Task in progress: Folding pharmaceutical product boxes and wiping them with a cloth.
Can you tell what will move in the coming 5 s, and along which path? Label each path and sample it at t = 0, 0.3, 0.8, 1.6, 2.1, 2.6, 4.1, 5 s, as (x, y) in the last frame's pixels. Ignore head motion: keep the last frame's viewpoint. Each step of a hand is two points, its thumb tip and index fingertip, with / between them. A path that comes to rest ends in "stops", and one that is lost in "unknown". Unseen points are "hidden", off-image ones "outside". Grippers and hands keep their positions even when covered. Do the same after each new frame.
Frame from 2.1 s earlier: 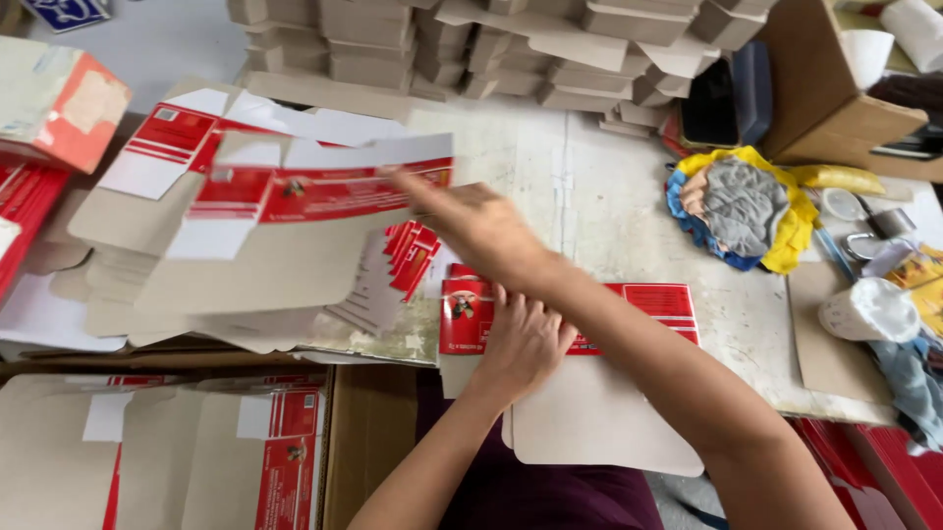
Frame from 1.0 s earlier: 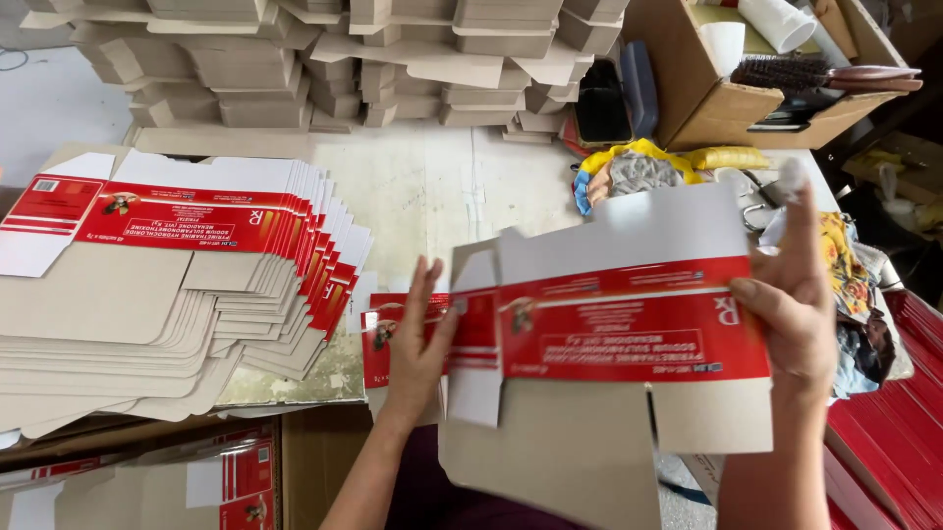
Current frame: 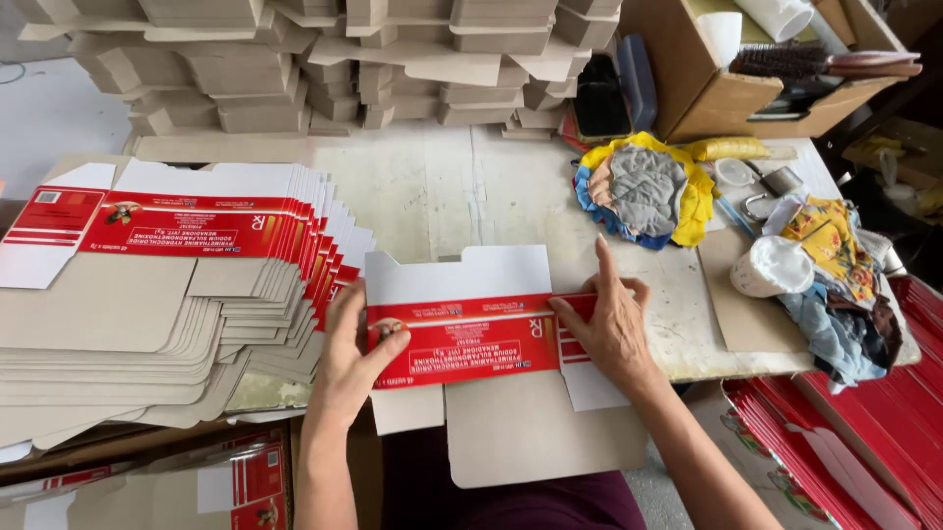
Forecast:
red and white cardboard medicine box: (498, 361) (499, 361) (513, 367) (519, 364) (524, 376) (530, 377) (525, 378) (502, 407)
left hand: (409, 335)/(374, 281) (409, 334)/(351, 273) (463, 364)/(399, 295) (467, 365)/(396, 294) (468, 374)/(428, 310) (472, 371)/(430, 309) (481, 368)/(425, 337) (495, 309)/(486, 305)
right hand: (556, 305)/(601, 241) (553, 318)/(598, 236) (558, 319)/(612, 237) (608, 276)/(628, 225) (760, 272)/(749, 232) (798, 294)/(769, 259) (469, 329)/(431, 302) (553, 373)/(544, 285)

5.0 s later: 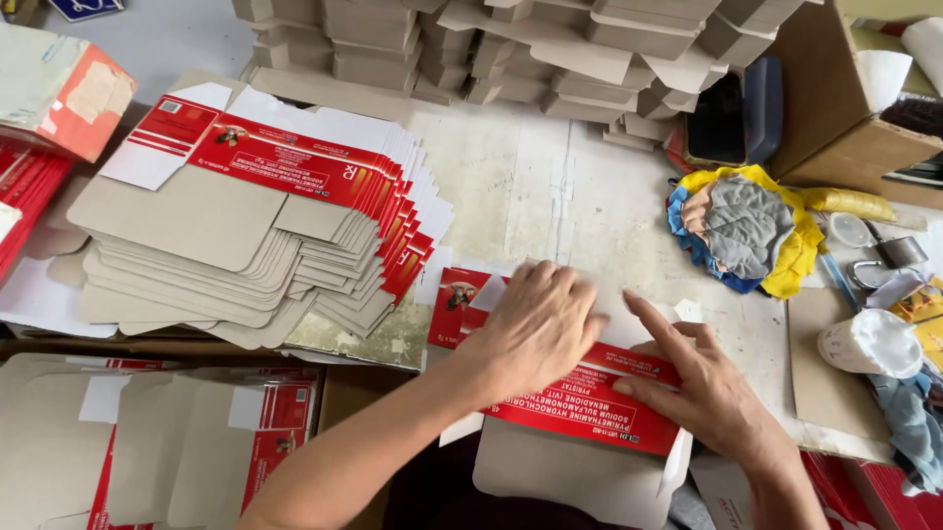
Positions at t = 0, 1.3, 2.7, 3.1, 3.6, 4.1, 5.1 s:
red and white cardboard medicine box: (567, 408) (605, 397) (568, 346) (569, 369) (569, 369) (569, 369) hidden
red and white cardboard medicine box: (236, 183) (236, 183) (236, 183) (236, 183) (274, 202) (532, 354) (561, 357)
left hand: (578, 308)/(567, 302) (614, 339)/(593, 329) (533, 284)/(541, 257) (549, 312)/(547, 278) (544, 305)/(544, 274) (517, 327)/(518, 298) (454, 264)/(478, 254)
right hand: (622, 387)/(634, 297) (601, 326)/(567, 238) (626, 266)/(645, 203) (334, 257)/(320, 154) (398, 222)/(368, 174) (642, 298)/(714, 218) (654, 295)/(688, 226)

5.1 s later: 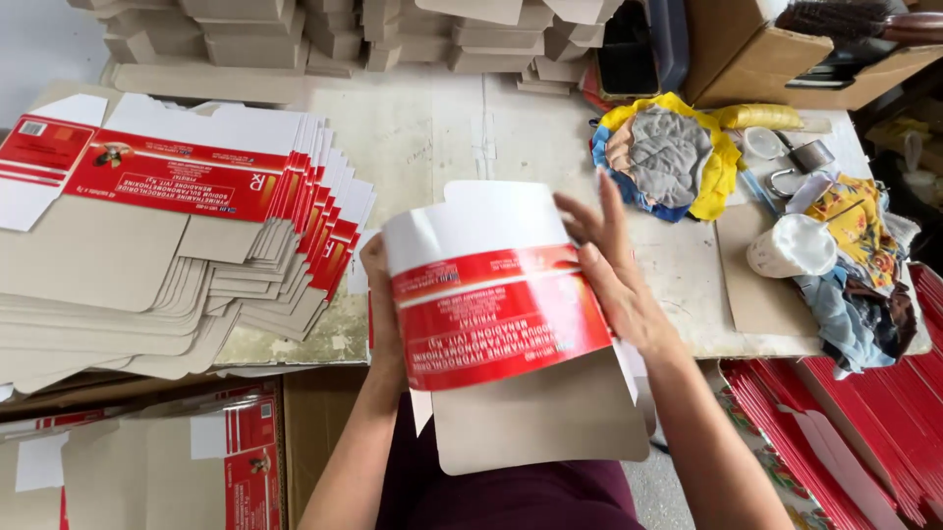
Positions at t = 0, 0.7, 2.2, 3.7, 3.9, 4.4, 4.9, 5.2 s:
red and white cardboard medicine box: (508, 331) (503, 335) (512, 342) (514, 342) (511, 339) (511, 357) (538, 359) (553, 361)
left hand: (378, 260)/(406, 243) (396, 285)/(339, 219) (484, 339)/(421, 268) (486, 334)/(422, 302) (495, 334)/(432, 280) (488, 242)/(496, 220) (543, 334)/(522, 337) (567, 316)/(545, 302)
right hand: (584, 252)/(605, 176) (556, 271)/(579, 206) (701, 250)/(691, 234) (504, 274)/(459, 267) (589, 267)/(615, 208) (610, 284)/(680, 215) (553, 299)/(532, 173) (523, 266)/(472, 182)

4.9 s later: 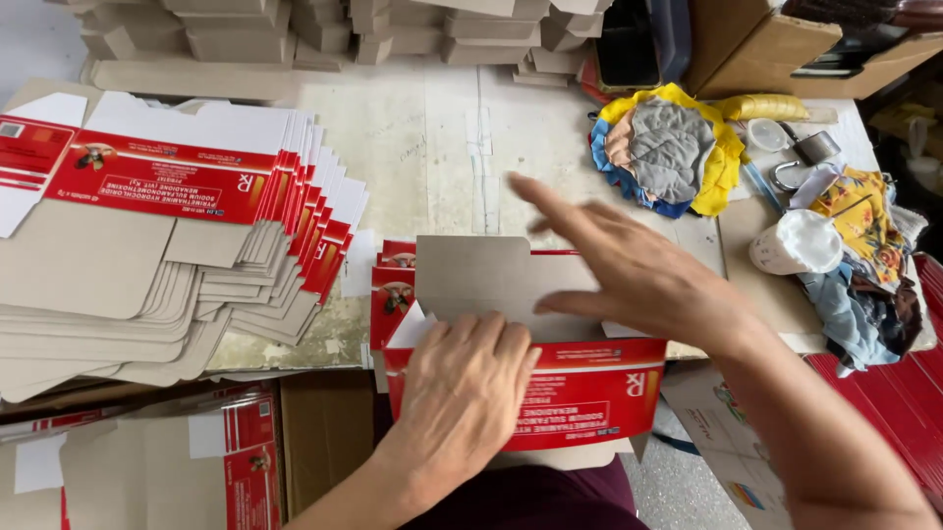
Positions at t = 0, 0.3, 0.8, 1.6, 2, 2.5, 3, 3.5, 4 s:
red and white cardboard medicine box: (528, 375) (543, 379) (497, 368) (504, 354) (511, 352) stops
left hand: (533, 351)/(511, 353) (557, 334)/(534, 319) (446, 287)/(439, 294) (478, 299)/(449, 246) (500, 298)/(471, 232) (514, 302)/(480, 234) (509, 303)/(476, 241) (510, 302)/(477, 239) (509, 301)/(500, 252)
right hand: (543, 313)/(520, 180) (513, 275)/(458, 187) (563, 272)/(579, 204) (428, 264)/(385, 220) (514, 212)/(518, 146) (528, 227)/(547, 159) (529, 223)/(541, 164) (530, 221)/(543, 161) (560, 202)/(583, 146)

